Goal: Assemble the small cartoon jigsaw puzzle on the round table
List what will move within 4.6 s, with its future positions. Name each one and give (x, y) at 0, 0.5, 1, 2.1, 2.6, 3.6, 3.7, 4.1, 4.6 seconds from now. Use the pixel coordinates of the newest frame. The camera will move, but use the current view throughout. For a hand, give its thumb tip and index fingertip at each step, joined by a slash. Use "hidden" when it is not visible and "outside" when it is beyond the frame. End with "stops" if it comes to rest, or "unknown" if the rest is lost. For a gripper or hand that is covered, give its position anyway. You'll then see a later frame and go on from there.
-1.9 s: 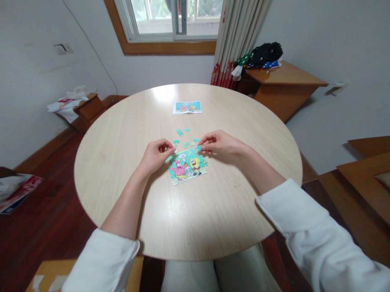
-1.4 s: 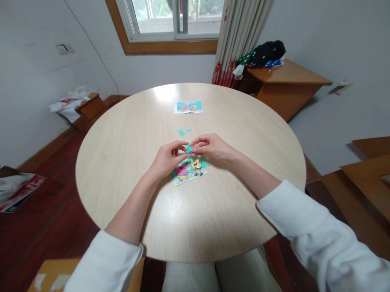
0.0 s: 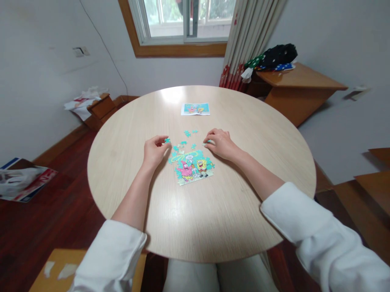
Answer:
pale green puzzle piece: (182, 148) (182, 148) hidden (183, 139) (188, 142) (191, 139) stops
left hand: (171, 144)/(169, 139) (171, 145)/(166, 146) (170, 146)/(164, 146) (169, 145)/(166, 144) (165, 143)/(165, 141) (170, 140)/(171, 138) (171, 141)/(172, 138) (173, 145)/(172, 140) (175, 146)/(170, 144)
right hand: (205, 145)/(203, 145) (210, 141)/(209, 144) (181, 148)/(177, 147) (183, 144)/(180, 143) (187, 143)/(185, 142) (187, 140)/(192, 138) (188, 140)/(192, 138) (190, 140)/(189, 139) (190, 138)/(195, 137)

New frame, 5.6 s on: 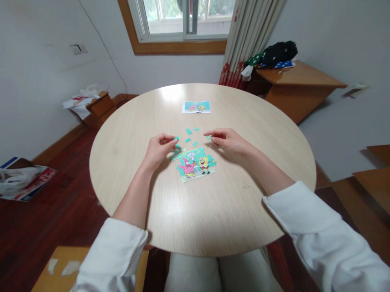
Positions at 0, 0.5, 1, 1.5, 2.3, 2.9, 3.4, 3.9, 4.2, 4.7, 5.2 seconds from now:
turquoise puzzle piece: (177, 139) (189, 165) (188, 167) (188, 167) (188, 167) (188, 159) (185, 151) stops
pale green puzzle piece: (209, 138) (213, 153) (218, 167) stops
left hand: (179, 141)/(174, 140) (189, 170)/(189, 164) (188, 170)/(188, 166) (186, 171)/(188, 166) (187, 171)/(188, 166) (188, 163)/(188, 158) (186, 155)/(186, 148) stops
right hand: (208, 140)/(203, 137) (209, 150)/(212, 149) (217, 167)/(216, 164) (215, 169)/(216, 168) (214, 169)/(218, 165) (213, 165)/(221, 160) stops

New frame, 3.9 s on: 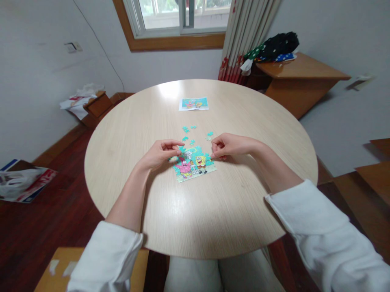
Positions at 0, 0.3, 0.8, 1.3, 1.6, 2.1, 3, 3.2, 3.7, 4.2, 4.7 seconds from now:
left hand: (183, 153)/(184, 147) (183, 154)/(183, 148) (184, 155)/(187, 146) (184, 155)/(186, 148) (184, 155)/(184, 149) (184, 156)/(182, 149) (184, 156)/(182, 149) (184, 157)/(180, 150) (186, 158)/(175, 149) (189, 162)/(186, 152) (192, 162)/(190, 152)
right hand: (208, 162)/(219, 157) (208, 162)/(220, 156) (209, 163)/(220, 157) (209, 163)/(220, 157) (209, 163)/(220, 156) (209, 163)/(221, 156) (210, 163)/(220, 157) (210, 163)/(220, 157) (207, 161)/(219, 156) (184, 151)/(188, 149) (185, 156)/(185, 145)

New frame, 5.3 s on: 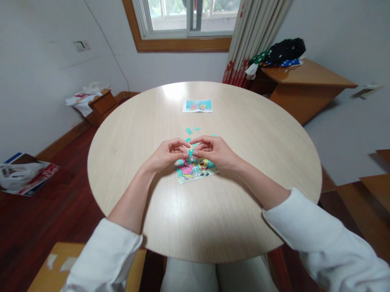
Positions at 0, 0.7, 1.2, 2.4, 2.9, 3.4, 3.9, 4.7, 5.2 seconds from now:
partly assembled cartoon jigsaw: (197, 166) (197, 166) (197, 166) (199, 164) (206, 157) (209, 157) stops
turquoise puzzle piece: (191, 152) (190, 153) (191, 154) (181, 147) (184, 149) (184, 151) (198, 148) (220, 144) (229, 145)
left hand: (191, 157)/(189, 149) (192, 160)/(191, 151) (194, 160)/(188, 156) (182, 148)/(176, 146) (185, 149)/(183, 146) (186, 151)/(180, 151) (202, 151)/(193, 151) (200, 157)/(198, 158) (203, 165)/(203, 159)
right hand: (190, 155)/(188, 147) (190, 153)/(190, 141) (189, 154)/(189, 149) (201, 159)/(199, 149) (208, 153)/(209, 143) (209, 145)/(209, 139) (196, 156)/(197, 151) (219, 144)/(214, 145) (223, 145)/(224, 147)

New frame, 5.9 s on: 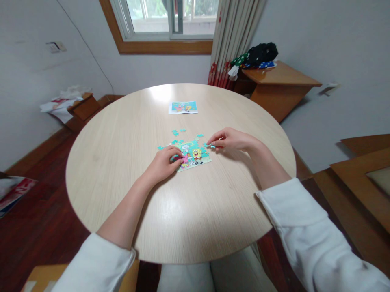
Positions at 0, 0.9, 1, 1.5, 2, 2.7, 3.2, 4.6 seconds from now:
turquoise puzzle piece: hidden hidden hidden hidden (162, 152) (174, 158) (172, 159) (173, 163)
left hand: (183, 159)/(184, 160) (174, 152)/(176, 154) (174, 152)/(175, 154) (173, 151)/(173, 153) (158, 139)/(159, 142) (180, 156)/(172, 154) (170, 156)/(173, 154) (171, 164)/(167, 167)
right hand: (208, 148)/(208, 148) (204, 148)/(205, 146) (204, 148)/(206, 147) (205, 143)/(207, 141) (195, 144)/(193, 140) (174, 158)/(174, 157) (180, 152)/(177, 153) (183, 152)/(178, 155)

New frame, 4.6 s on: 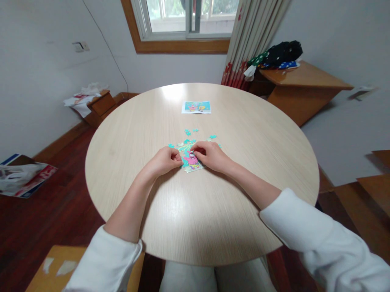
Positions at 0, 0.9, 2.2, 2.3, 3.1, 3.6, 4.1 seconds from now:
partly assembled cartoon jigsaw: (195, 161) (195, 161) (195, 161) (195, 161) (200, 154) stops
turquoise puzzle piece: (186, 141) (187, 141) (204, 137) (213, 143) (220, 152) stops
left hand: (182, 163)/(178, 165) (159, 135)/(160, 141) (177, 150)/(175, 146) (180, 152)/(177, 147) (185, 158)/(181, 151) stops
right hand: (195, 152)/(189, 154) (188, 141)/(185, 142) (202, 139)/(200, 138) (210, 144)/(212, 143) (217, 153)/(221, 152) (215, 155)/(220, 153) (215, 156)/(220, 152)

